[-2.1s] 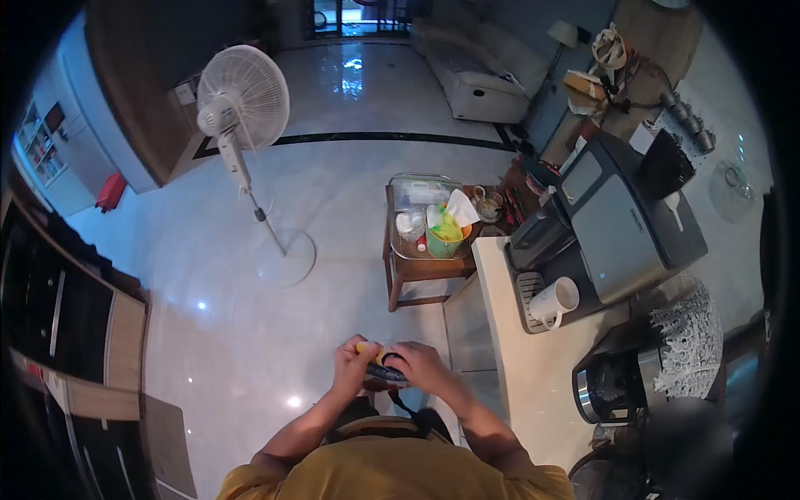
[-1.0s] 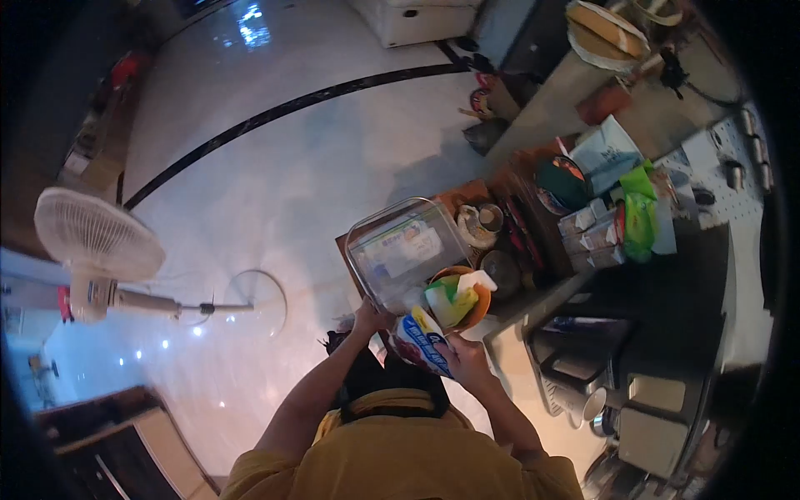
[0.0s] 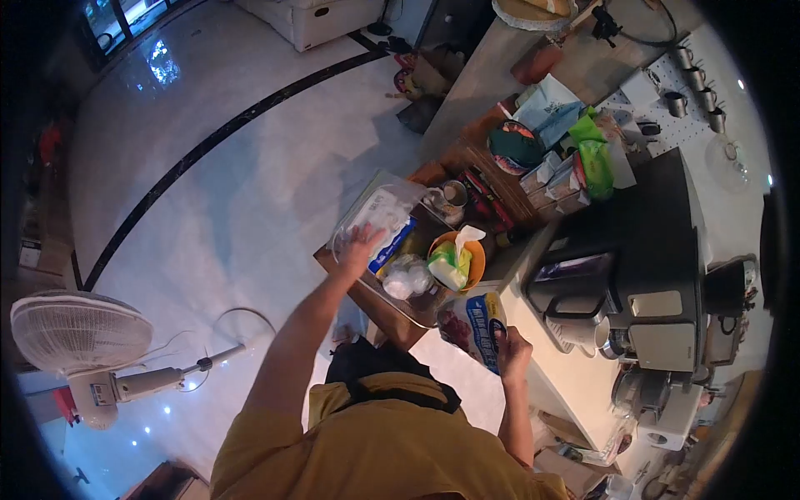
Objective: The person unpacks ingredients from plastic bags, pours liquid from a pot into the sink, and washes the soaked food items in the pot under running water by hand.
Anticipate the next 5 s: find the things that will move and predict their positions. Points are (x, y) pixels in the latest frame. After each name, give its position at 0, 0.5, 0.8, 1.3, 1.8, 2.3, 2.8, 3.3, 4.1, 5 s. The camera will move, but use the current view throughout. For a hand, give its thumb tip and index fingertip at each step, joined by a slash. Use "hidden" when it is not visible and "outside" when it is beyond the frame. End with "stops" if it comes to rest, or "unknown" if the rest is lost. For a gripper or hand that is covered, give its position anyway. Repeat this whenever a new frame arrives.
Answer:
blue and yellow snack pouch: (472, 330) (462, 333) (455, 332) (468, 340) (443, 316) (444, 313) (431, 312) stops
clear zip bag with white label: (378, 217) (369, 215) (388, 232) (380, 207) (345, 195) (332, 201) (336, 208) (319, 237) (366, 208) (408, 204)
knotted plastic bag with white contents: (405, 279) (405, 279) (405, 279) (361, 247) (344, 239) (338, 244) (340, 264) (332, 310) (351, 269) (355, 246)
clear packet with green and red print: hidden (408, 281) (408, 281) (408, 281) (408, 281) (408, 281) (408, 281) (393, 278) (483, 280) (381, 325)
left hand: (363, 250)/(383, 231) (356, 262)/(375, 242) (412, 285)/(406, 266) (353, 240)/(357, 238) (325, 232)/(335, 226) (317, 239)/(328, 230) (317, 258)/(332, 247) (301, 294)/(317, 282) (335, 263)/(351, 254) (362, 284)/(386, 276)
right hand: (498, 331)/(505, 338) (493, 336)/(499, 342) (483, 337)/(490, 342) (493, 342)/(498, 342) (475, 317)/(480, 318) (477, 325)/(481, 323) (431, 266)/(433, 255) (409, 280)/(410, 277) (506, 297)/(506, 275) (367, 358)/(369, 327)

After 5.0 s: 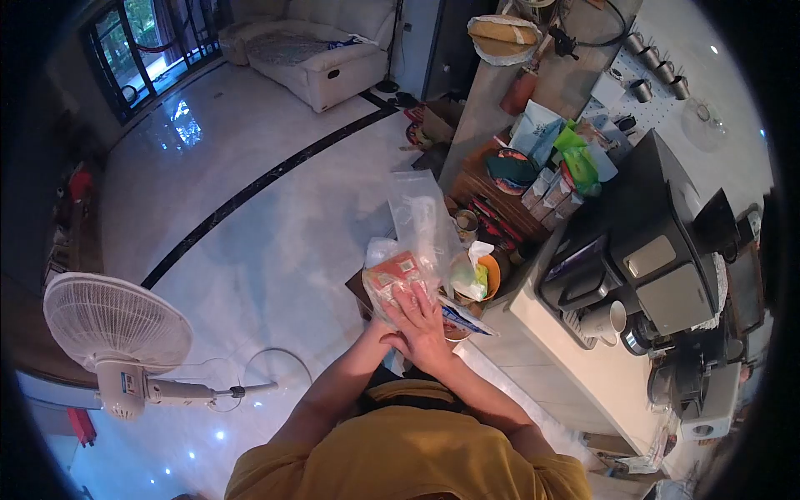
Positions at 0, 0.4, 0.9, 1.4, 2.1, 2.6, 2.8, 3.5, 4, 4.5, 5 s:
clear zip bag with white label: (421, 221) (388, 222) (400, 245) (394, 262) (394, 274) (384, 301) (383, 306) (400, 304) (393, 292) stops
knotted plastic bag with white contents: (380, 255) (406, 288) (523, 322) (517, 323) (506, 333) (464, 328) (465, 324) (480, 307) (437, 313) (434, 308) (485, 324)
clear packet with green and red print: (400, 282) (421, 271) (530, 296) (523, 297) (504, 312) (458, 310) (459, 306) (479, 284) (440, 294) (431, 287) (486, 294)
left hand: (387, 281)/(407, 273) (405, 294)/(403, 272) (365, 273)/(360, 251) (387, 311)/(395, 290) (368, 300)/(357, 291) (392, 332)/(386, 329) (391, 333)/(377, 330) (423, 325)/(421, 321) (421, 328)/(423, 326) (434, 337)/(440, 345) (463, 327)/(473, 299)
right hand: (393, 335)/(392, 300) (409, 300)/(424, 269) (532, 314)/(538, 304) (530, 313)/(532, 307) (511, 321)/(510, 312) (468, 322)/(470, 312) (470, 314)/(473, 305) (490, 293)/(493, 286) (450, 304)/(453, 295) (445, 298)/(446, 289) (499, 319)/(502, 305)

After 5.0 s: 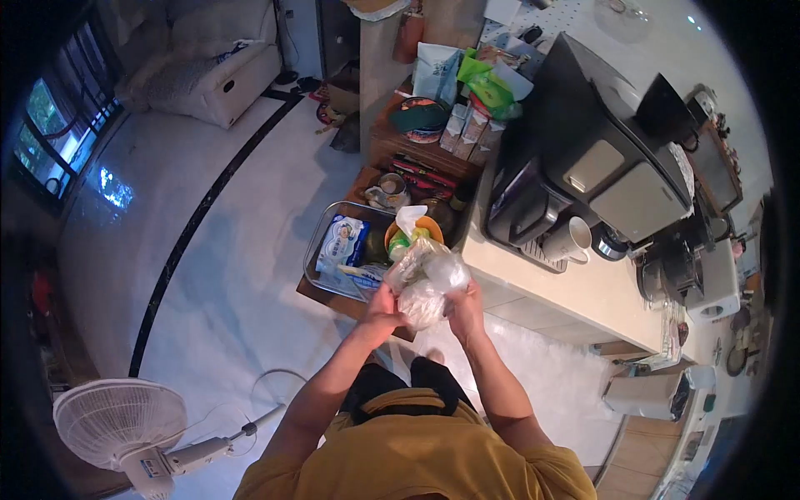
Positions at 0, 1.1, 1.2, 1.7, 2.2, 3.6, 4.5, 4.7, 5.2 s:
knotted plastic bag with white contents: (429, 294) (585, 396) (584, 390) (586, 337) (627, 355) (649, 331) (675, 336) (672, 338) (666, 343)
clear packet with green and red print: (421, 260) (603, 392) (607, 386) (597, 356) (632, 372) (666, 331) (676, 323) (661, 325) (669, 327)
left hand: (401, 308)/(408, 271) (578, 403)/(592, 401) (577, 394)/(591, 394) (585, 335)/(582, 330) (627, 355)/(626, 353) (650, 330)/(650, 322) (675, 334)/(677, 333) (671, 337)/(674, 337) (665, 343)/(668, 344)
right hand: (443, 283)/(442, 266) (622, 408)/(626, 390) (623, 404)/(629, 387) (617, 353)/(619, 345) (648, 364)/(649, 354) (681, 330)/(678, 332) (688, 323)/(686, 317) (664, 341)/(667, 331) (675, 339)/(677, 335)

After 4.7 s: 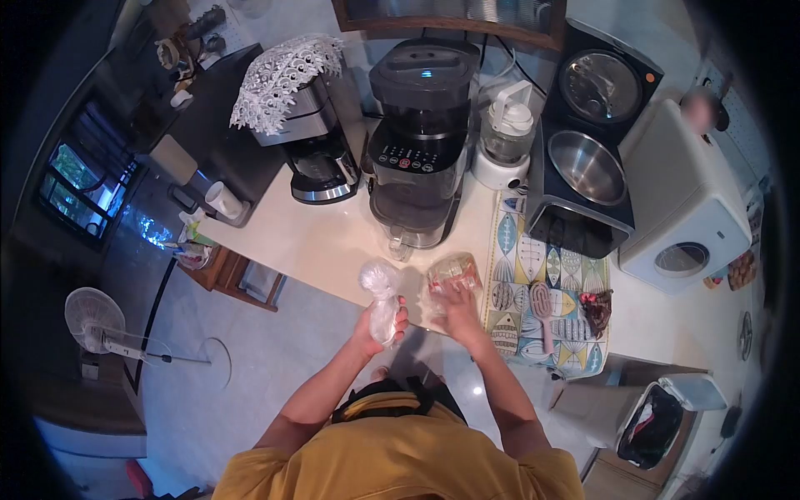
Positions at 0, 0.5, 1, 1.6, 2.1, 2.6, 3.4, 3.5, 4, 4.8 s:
knotted plastic bag with white contents: (381, 300) (364, 307) (355, 331) (404, 335) (506, 301) (428, 333) (339, 371) (339, 369) (343, 377) (344, 375)
clear packet with green and red print: (451, 286) (449, 288) (442, 288) (442, 288) (450, 287) (406, 326) (321, 354) (325, 353) (330, 361) (331, 360)
wood-grain cabinet door: (402, 315) (402, 315) (402, 315) (402, 315) (402, 315) (402, 315) (402, 315) (402, 315) (410, 317) (419, 360)
left hand: (381, 297)/(403, 301) (364, 306)/(380, 311) (361, 330)/(376, 347) (378, 343)/(398, 347) (444, 300)/(425, 296) (417, 352)/(411, 334) (340, 372)/(336, 361) (338, 370)/(336, 359) (345, 380)/(341, 370) (343, 377)/(339, 367)
right hand: (441, 315)/(437, 294) (453, 312)/(454, 303) (365, 313)/(361, 312) (396, 338)/(407, 319) (513, 296)/(513, 282) (427, 350)/(424, 335) (363, 369)/(353, 353) (369, 350)/(365, 333) (396, 289)/(391, 286) (389, 387)/(394, 372)

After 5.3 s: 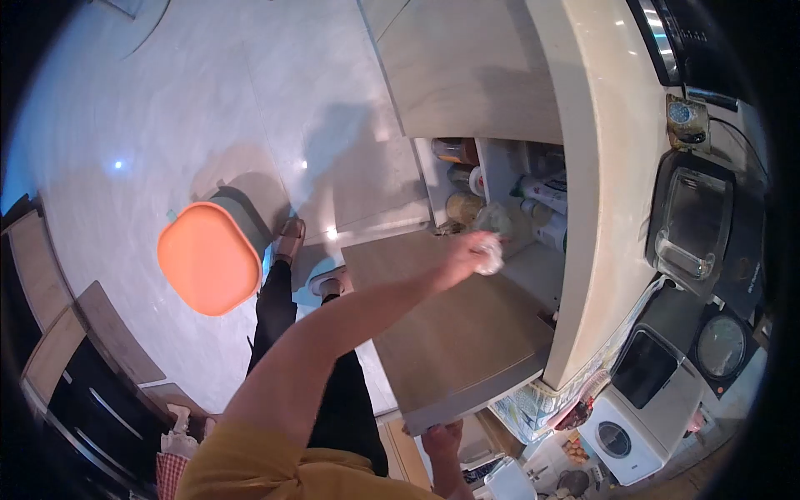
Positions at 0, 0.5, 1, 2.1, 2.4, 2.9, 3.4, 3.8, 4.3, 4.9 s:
clear packet with green and red print: (492, 222) (515, 210) (511, 218) hidden hidden hidden hidden hidden hidden hidden
wood-grain cabinet door: (444, 331) (469, 332) (455, 321) hidden hidden hidden hidden hidden hidden hidden
left hand: (488, 259)/(499, 241) (528, 248)/(535, 228) (481, 249)/(485, 227) (600, 293)/(593, 243) (580, 313)/(578, 275) (571, 310)/(583, 281) (560, 324)/(565, 319) (583, 304)/(578, 254) (537, 45)/(548, 23) (698, 371)/(697, 327)
right hand: (437, 428)/(434, 399) (422, 438)/(434, 402) (432, 410)/(440, 384) (596, 327)/(654, 291) (603, 338)/(651, 311) (615, 328)/(649, 302) (656, 255)/(669, 245) (622, 299)/(657, 277) (636, 120)/(645, 66) (678, 382)/(688, 343)

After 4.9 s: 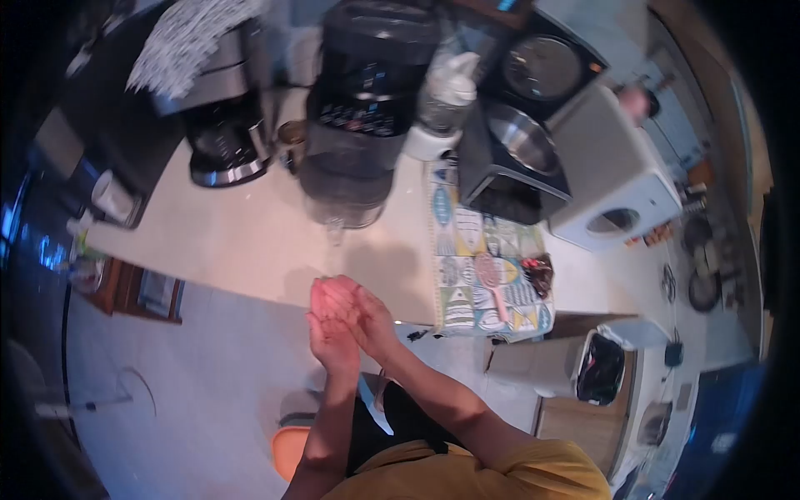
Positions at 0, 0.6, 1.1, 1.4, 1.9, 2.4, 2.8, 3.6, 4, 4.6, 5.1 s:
steel pot of soaking food: hidden (655, 422) (655, 422) (655, 422) (655, 422) (655, 422) (655, 422) (657, 419) (653, 435) (650, 458) (650, 462)
left hand: (304, 314)/(317, 284) (564, 342)/(569, 327) (649, 372)/(649, 369) (634, 389)/(640, 384) (634, 350)/(632, 358) (653, 414)/(652, 411) (656, 440)/(655, 436) (658, 430)/(664, 417) (656, 442)/(661, 430) (660, 459)/(666, 449) (663, 462)/(670, 453)
right hand: (360, 289)/(335, 282) (587, 346)/(578, 333) (637, 388)/(635, 378) (627, 378)/(627, 367) (625, 368)/(630, 357) (638, 440)/(641, 437) (630, 469)/(636, 462) (656, 448)/(654, 446) (655, 459)/(651, 461) (646, 480)/(643, 481) (645, 484)/(643, 484)

